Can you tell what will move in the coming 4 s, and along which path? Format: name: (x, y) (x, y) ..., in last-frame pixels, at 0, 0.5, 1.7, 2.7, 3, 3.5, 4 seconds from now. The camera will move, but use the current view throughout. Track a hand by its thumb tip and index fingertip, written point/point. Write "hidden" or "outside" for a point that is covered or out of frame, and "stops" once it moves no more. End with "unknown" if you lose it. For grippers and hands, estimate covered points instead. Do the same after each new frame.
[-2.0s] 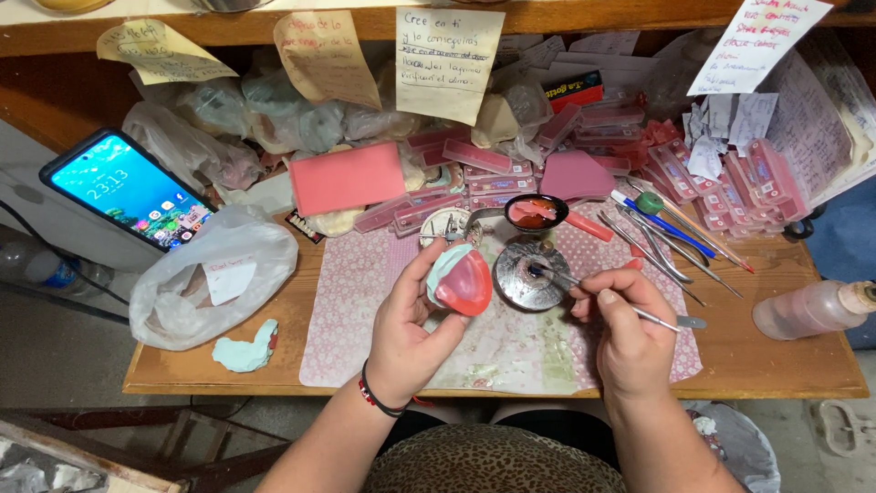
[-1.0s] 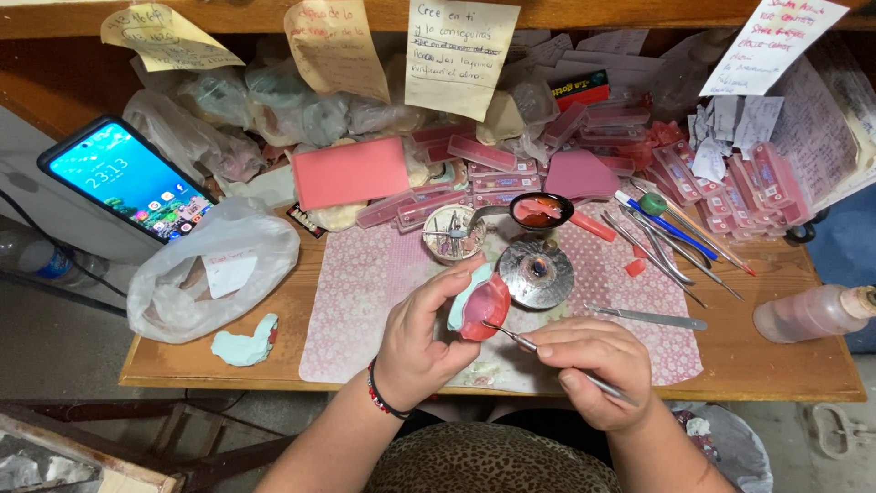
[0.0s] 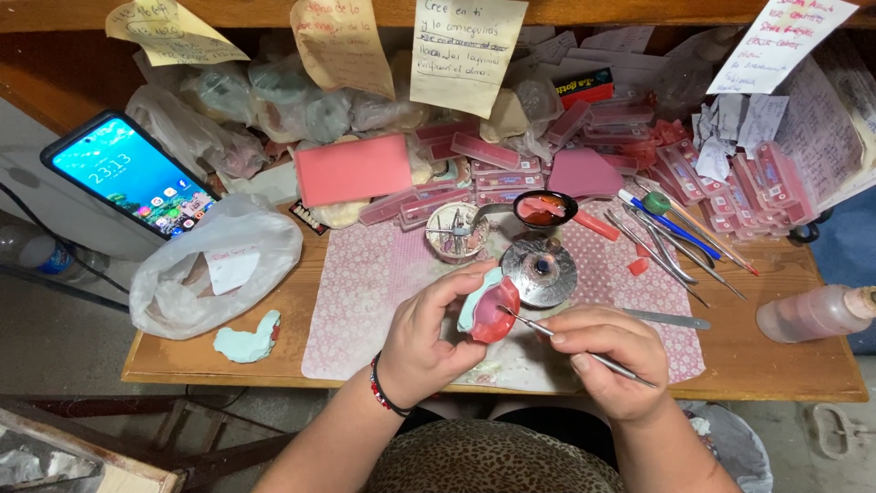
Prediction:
dental cast with pink wax rim: (489, 305) (486, 305) (477, 299) (465, 289) (468, 286) (468, 284) (476, 282)
metal wax spatula: (576, 346) (566, 359) (616, 253) (611, 282) (615, 283) (618, 283) (618, 244)
left hand: (483, 335)/(478, 283) (487, 329)/(473, 285) (478, 324)/(458, 284) (462, 317)/(455, 248) (467, 316)/(456, 244) (477, 316)/(454, 239) (481, 315)/(457, 239)
right hand: (576, 357)/(555, 346) (571, 371)/(547, 354) (621, 264)/(615, 247) (617, 273)/(601, 268) (620, 274)/(602, 272) (619, 278)/(607, 271) (622, 243)/(609, 232)

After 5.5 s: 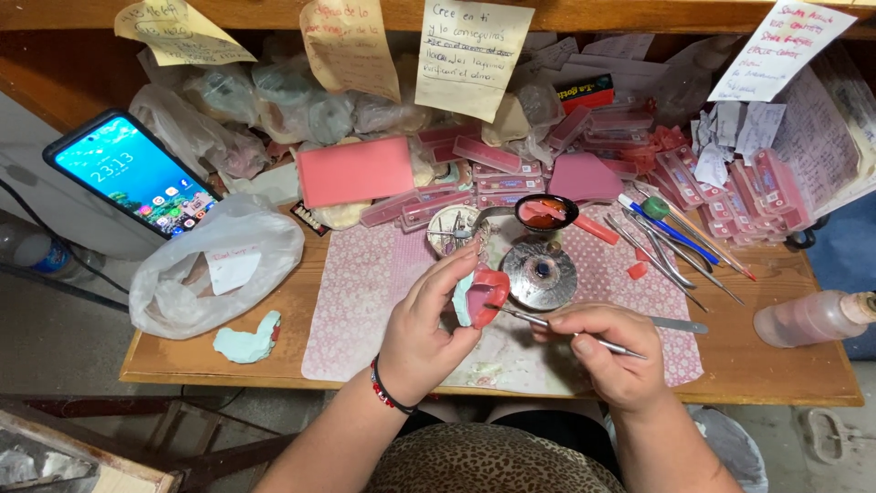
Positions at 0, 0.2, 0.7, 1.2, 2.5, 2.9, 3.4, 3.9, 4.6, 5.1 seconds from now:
metal wax spatula: (565, 331) (570, 326) (569, 331) (576, 319) (574, 331) (575, 325) (568, 331) (622, 271) (615, 270) (561, 328)
left hand: (478, 315)/(473, 261) (471, 319)/(472, 260) (473, 320)/(469, 252) (467, 324)/(470, 249) (466, 329)/(467, 254) (468, 322)/(473, 253) (469, 328)/(471, 264) (478, 317)/(460, 265) stops
right hand: (578, 339)/(557, 325) (581, 335)/(563, 322) (578, 340)/(563, 326) (581, 331)/(568, 321) (584, 343)/(568, 328) (581, 336)/(567, 326) (577, 344)/(562, 328) (631, 276)/(616, 261) (634, 270)/(616, 256) (555, 338)/(545, 326)

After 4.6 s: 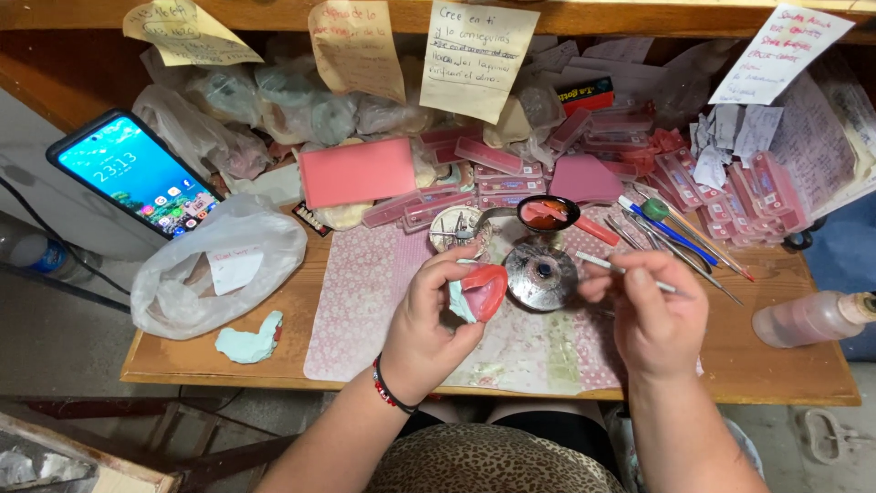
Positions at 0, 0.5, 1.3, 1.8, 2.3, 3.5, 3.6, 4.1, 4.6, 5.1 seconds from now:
metal wax spatula: (616, 270) (563, 327) (576, 326) (579, 319) (572, 320) (569, 325) (562, 327) (564, 326) (573, 323) (572, 327)
right hand: (634, 270)/(616, 256) (557, 337)/(547, 326) (582, 337)/(567, 324) (577, 332)/(564, 321) (576, 332)/(563, 322) (563, 334)/(554, 324) (559, 338)/(550, 326) (572, 333)/(557, 324) (576, 331)/(563, 321) (577, 338)/(565, 324)

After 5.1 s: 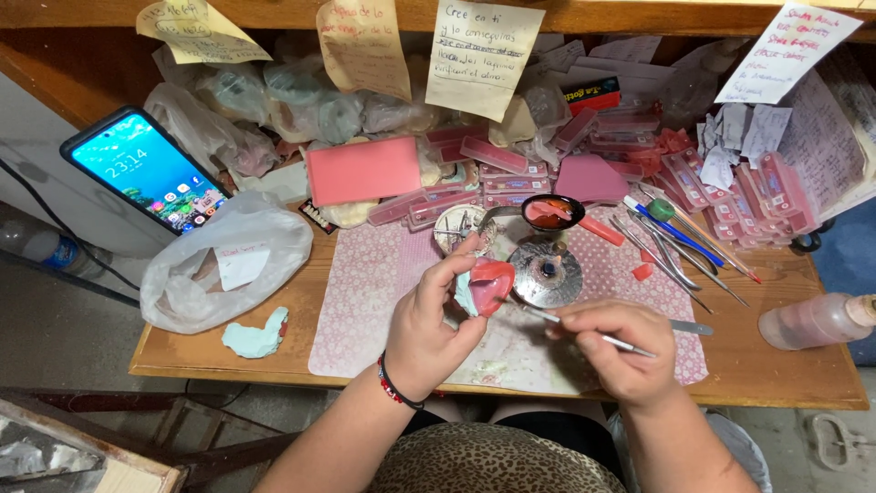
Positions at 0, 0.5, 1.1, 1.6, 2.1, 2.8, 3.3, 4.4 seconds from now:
metal wax spatula: (575, 326) (565, 330) (576, 308) (627, 252) (622, 248) (554, 326) stops
left hand: (474, 318)/(471, 265) (476, 318)/(471, 260) (477, 318)/(472, 255) (477, 319)/(462, 240) (495, 319)/(468, 245) (492, 324)/(487, 248) (489, 324)/(489, 251) (496, 323)/(485, 249)
right hand: (580, 337)/(568, 323) (567, 345)/(554, 327) (576, 321)/(565, 312) (642, 261)/(633, 247) (635, 249)/(623, 238) (565, 337)/(550, 325) (564, 337)/(549, 323) (576, 341)/(559, 330)

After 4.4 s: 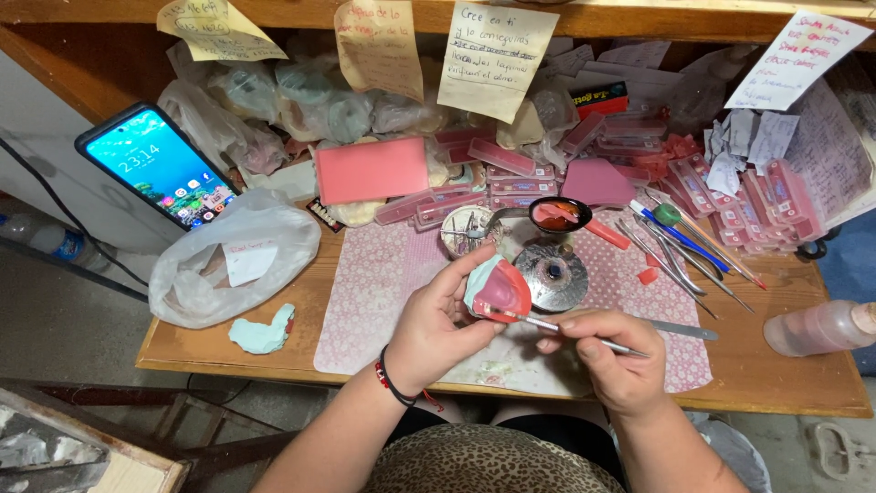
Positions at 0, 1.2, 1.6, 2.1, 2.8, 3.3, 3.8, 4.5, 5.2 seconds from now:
metal wax spatula: (565, 331) (626, 292) (630, 293) (627, 304) (562, 337) (568, 343) (559, 335) (627, 260) (648, 272)
left hand: (504, 324)/(493, 250) (501, 321)/(484, 246) (504, 320)/(485, 244) (506, 327)/(492, 253) (506, 327)/(499, 263) (506, 328)/(498, 262) (504, 325)/(497, 264) (504, 328)/(491, 251) (499, 326)/(467, 263)
right hand: (584, 344)/(566, 333) (626, 284)/(620, 280) (625, 288)/(621, 282) (623, 302)/(612, 290) (565, 344)/(545, 332) (569, 349)/(548, 336) (558, 343)/(541, 327) (638, 270)/(627, 254) (644, 273)/(637, 257)

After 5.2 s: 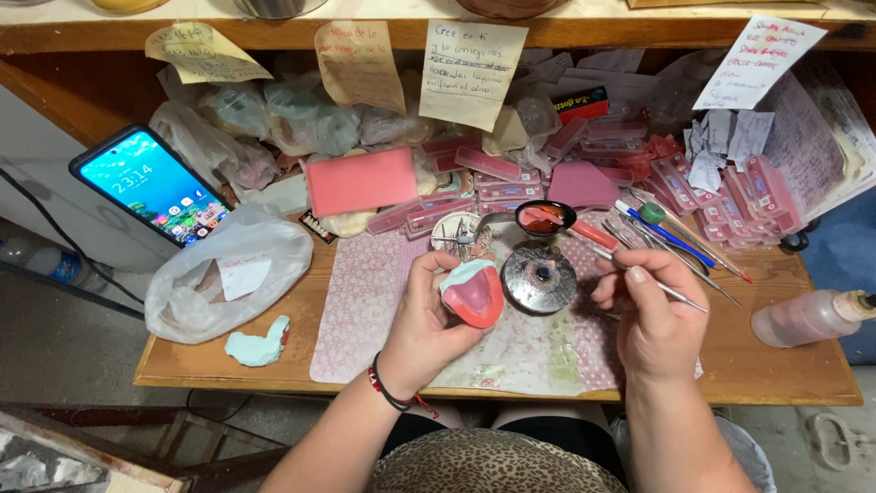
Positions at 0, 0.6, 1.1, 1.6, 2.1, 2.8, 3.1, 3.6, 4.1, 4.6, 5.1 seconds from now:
dental cast with pink wax rim: (472, 293) (481, 298) (490, 309) stops
metal wax spatula: (634, 270) (613, 285) (617, 286) (621, 252) (619, 252) (584, 307) (585, 303) (582, 306) (584, 312) (586, 313) (588, 319)
left hand: (491, 329)/(458, 268) (497, 335)/(480, 255) (508, 353)/(485, 256) (504, 351)/(489, 279) (507, 345)/(494, 273) stops
right hand: (630, 270)/(622, 256) (612, 278)/(601, 271) (616, 278)/(603, 272) (628, 252)/(617, 240) (631, 249)/(615, 237) (598, 315)/(578, 305) (601, 315)/(582, 302) (602, 316)/(582, 304) (604, 320)/(580, 307) (600, 321)/(584, 307) (599, 331)/(582, 317)

